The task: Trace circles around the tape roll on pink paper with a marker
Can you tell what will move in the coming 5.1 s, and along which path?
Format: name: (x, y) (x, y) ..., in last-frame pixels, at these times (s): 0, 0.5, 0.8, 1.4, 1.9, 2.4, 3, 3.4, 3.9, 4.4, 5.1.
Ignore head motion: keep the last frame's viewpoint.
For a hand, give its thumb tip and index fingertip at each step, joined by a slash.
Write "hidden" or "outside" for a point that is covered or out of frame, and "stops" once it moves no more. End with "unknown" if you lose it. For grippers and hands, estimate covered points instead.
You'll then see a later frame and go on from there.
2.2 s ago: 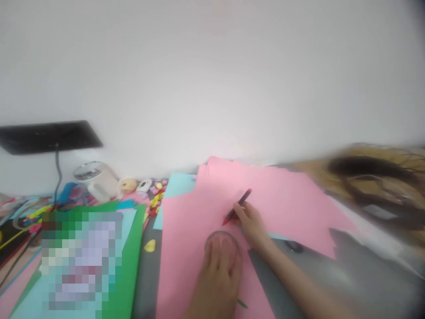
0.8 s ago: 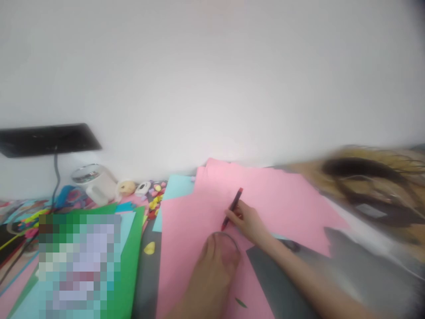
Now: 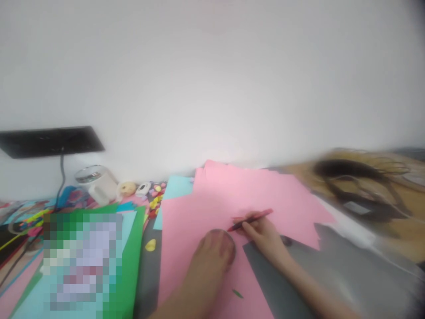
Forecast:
red and black marker: (250, 221) (263, 238) (266, 252) (266, 254) (267, 264) (245, 300) (247, 203) (188, 225) (187, 240) (189, 223) (248, 203)
left hand: (223, 256)/(232, 248) (225, 255)/(233, 253) (225, 257)/(231, 255) (222, 256)/(232, 259) (223, 254)/(231, 255) (222, 257)/(229, 253) (218, 257)/(226, 262) (223, 251)/(228, 244) unknown
right hand: (242, 220)/(243, 220) (253, 238)/(252, 241) (256, 251)/(257, 250) (253, 256)/(248, 252) (251, 265)/(246, 262) (232, 295)/(231, 295) (235, 204)/(238, 206) (183, 236)/(188, 221) (186, 263)/(184, 240) (183, 238)/(186, 220) (239, 199)/(243, 205)

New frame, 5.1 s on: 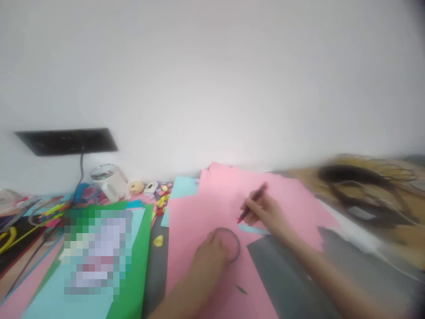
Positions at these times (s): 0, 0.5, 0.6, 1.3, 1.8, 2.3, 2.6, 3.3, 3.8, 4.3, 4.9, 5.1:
red and black marker: (252, 203) (217, 291) (218, 286) (231, 267) (231, 268) (231, 267) (230, 268) (210, 204) (194, 211) (192, 214) (216, 218) (225, 226)
thin tape roll ring: (224, 245) (203, 230) (195, 229) (199, 258) (198, 258) (200, 258) (198, 258) (197, 256) (198, 259) (198, 259) (196, 256) (195, 256)
pink paper sheets with small slit: (209, 257) (210, 254) (210, 248) (212, 234) stops
left hand: (217, 260)/(226, 263) (192, 244)/(202, 248) (185, 241)/(194, 246) (189, 271)/(193, 278) (181, 276)/(186, 258) (190, 275)/(194, 276) (186, 272)/(190, 275) (192, 267)/(202, 250) (193, 273)/(204, 257) (195, 270)/(204, 252) (192, 263)/(201, 245) (192, 260)/(203, 244)
right hand: (244, 199)/(247, 205) (210, 318)/outside (209, 313)/outside (219, 291)/(211, 268) (219, 289)/(211, 265) (221, 284)/(210, 259) (220, 285)/(208, 262) (206, 204)/(207, 206) (193, 213)/(191, 212) (191, 217)/(188, 217) (211, 221)/(208, 223) (217, 229)/(212, 231)

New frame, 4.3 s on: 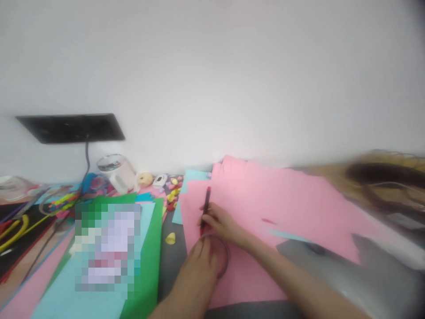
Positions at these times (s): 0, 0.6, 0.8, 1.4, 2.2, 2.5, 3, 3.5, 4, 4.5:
red and black marker: (205, 211) (233, 217) (244, 227) (268, 257) (263, 288) (253, 318) outside (255, 315) (273, 306) outside
left hand: (208, 270)/(217, 251) (205, 262)/(214, 244) (206, 260)/(217, 242) (208, 266)/(220, 243) (205, 262)/(224, 250) (203, 267)/(224, 248) (205, 263)/(223, 251) (207, 263)/(222, 247) (204, 261)/(223, 248) (201, 264)/(224, 246)
right hand: (205, 214)/(201, 214) (228, 220)/(224, 223) (235, 230)/(229, 232) (254, 256)/(247, 252) (249, 279)/(241, 273) (245, 304)/(240, 302) outside/(222, 313) (249, 318)/(226, 307) (267, 308)/(243, 300) outside/(206, 304)

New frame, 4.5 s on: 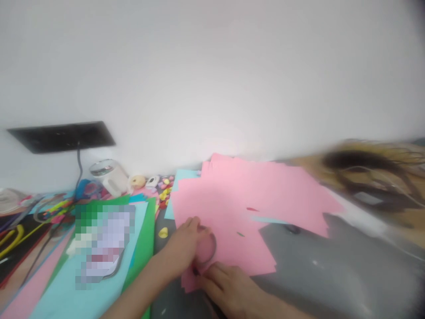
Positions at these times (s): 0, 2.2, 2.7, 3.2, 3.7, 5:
red and black marker: (212, 303) (169, 232) (170, 228) (187, 208) (231, 205) (265, 212)
thin tape roll ring: (201, 245) (203, 248) (202, 246) (201, 245) (200, 244) (239, 240)
left hand: (190, 252)/(212, 235) (205, 245)/(208, 233) unknown
right hand: (205, 298)/(196, 286) (171, 245)/(171, 237) (171, 237)/(171, 231) (187, 214)/(192, 211) (226, 207)/(228, 209) (266, 209)/(256, 208)

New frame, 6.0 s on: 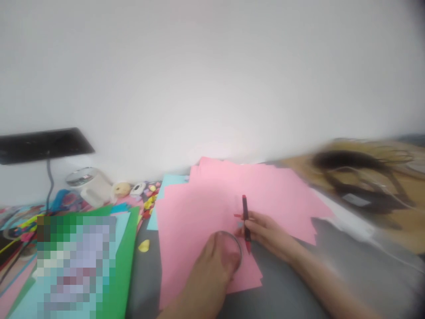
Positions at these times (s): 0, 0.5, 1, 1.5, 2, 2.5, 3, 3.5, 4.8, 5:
red and black marker: (246, 223) (214, 206) (205, 215) (229, 208) (253, 213) (254, 222) (280, 267) (288, 301) outside outside
left hand: (226, 266)/(236, 255) (228, 269)/(239, 249) (230, 266)/(241, 246) (227, 267)/(236, 248) (224, 262)/(238, 256) (224, 261)/(235, 258) (222, 264)/(236, 269) (222, 259)/(236, 265) (219, 264)/(230, 260) (221, 264)/(232, 261)
right hand: (244, 220)/(237, 219) (211, 209)/(211, 208) (203, 220)/(210, 219) (224, 211)/(232, 212) (246, 213)/(249, 209) (240, 221)/(250, 223) (261, 262)/(262, 266) (263, 284)/(260, 287) (223, 313)/(214, 300) (218, 301)/(208, 288)

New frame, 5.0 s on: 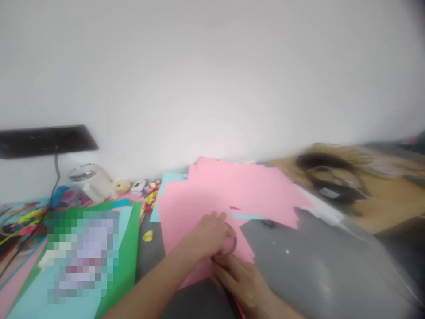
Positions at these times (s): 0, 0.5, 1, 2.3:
red and black marker: (230, 292) (256, 284) (224, 195) (220, 200)
left hand: (220, 247)/(229, 245) (223, 243)/(226, 247) (227, 257)/(234, 235) (220, 255)/(233, 238)
right hand: (218, 275)/(208, 267) (241, 272)/(233, 272) (219, 199)/(218, 195) (219, 204)/(225, 205)

